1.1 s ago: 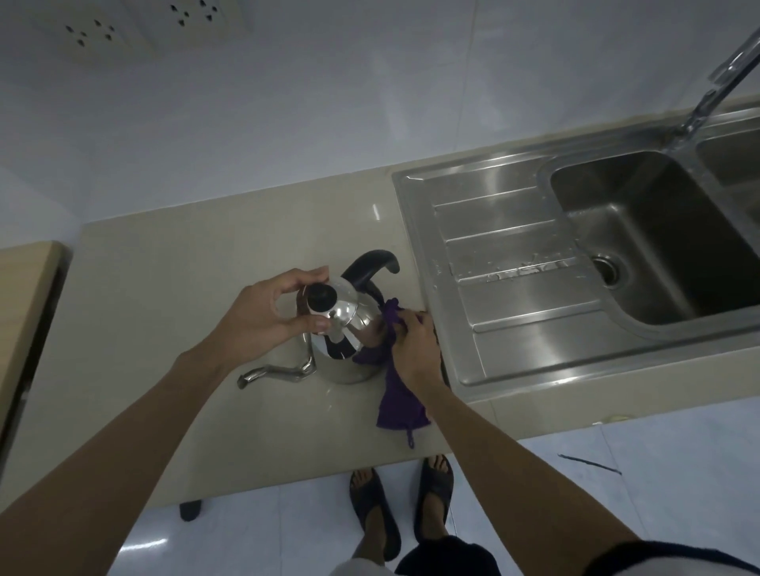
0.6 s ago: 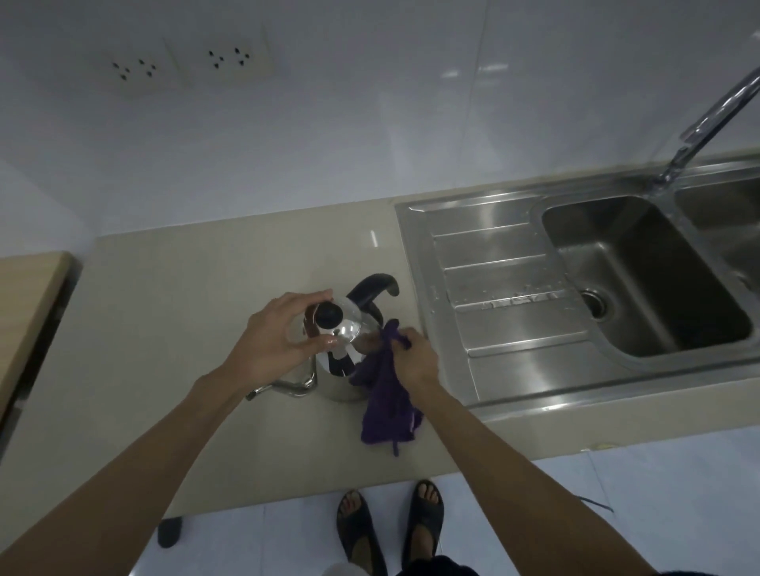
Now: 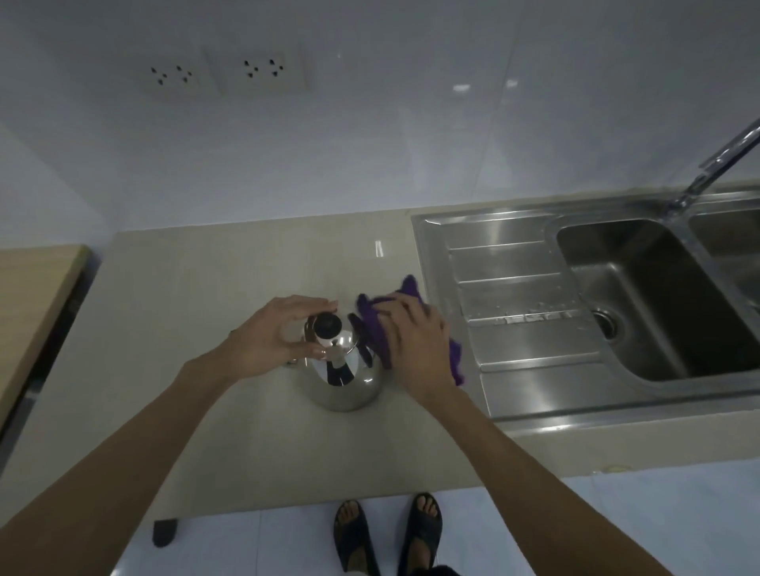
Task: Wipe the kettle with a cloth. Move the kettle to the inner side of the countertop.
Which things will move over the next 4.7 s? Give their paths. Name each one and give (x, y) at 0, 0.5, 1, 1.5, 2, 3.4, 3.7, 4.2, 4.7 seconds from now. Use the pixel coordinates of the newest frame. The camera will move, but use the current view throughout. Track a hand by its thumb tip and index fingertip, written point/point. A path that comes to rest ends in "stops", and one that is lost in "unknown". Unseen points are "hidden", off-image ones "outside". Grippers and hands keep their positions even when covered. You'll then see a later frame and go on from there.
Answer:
stainless steel gooseneck kettle: (340, 361) (341, 364) (340, 368) (332, 359) (326, 352) (332, 344) (316, 324) (315, 239) (320, 228)
purple cloth: (404, 327) (402, 369) (406, 384) (382, 390) (391, 391) (492, 348) (492, 348) hidden hidden
left hand: (324, 360)/(338, 308) (329, 358)/(337, 304) (330, 359)/(337, 307) (329, 337)/(327, 303) (316, 328)/(318, 292) (331, 396)/(304, 356) (274, 362)/(280, 331) (268, 242)/(287, 225) (274, 221)/(289, 209)
right hand: (391, 326)/(379, 315) (428, 321)/(418, 314) (420, 325)/(407, 335) (367, 358)/(358, 338) (393, 356)/(386, 343) (358, 299)/(353, 317) (334, 286)/(341, 308) (343, 214)/(342, 230) (345, 207)/(343, 222)

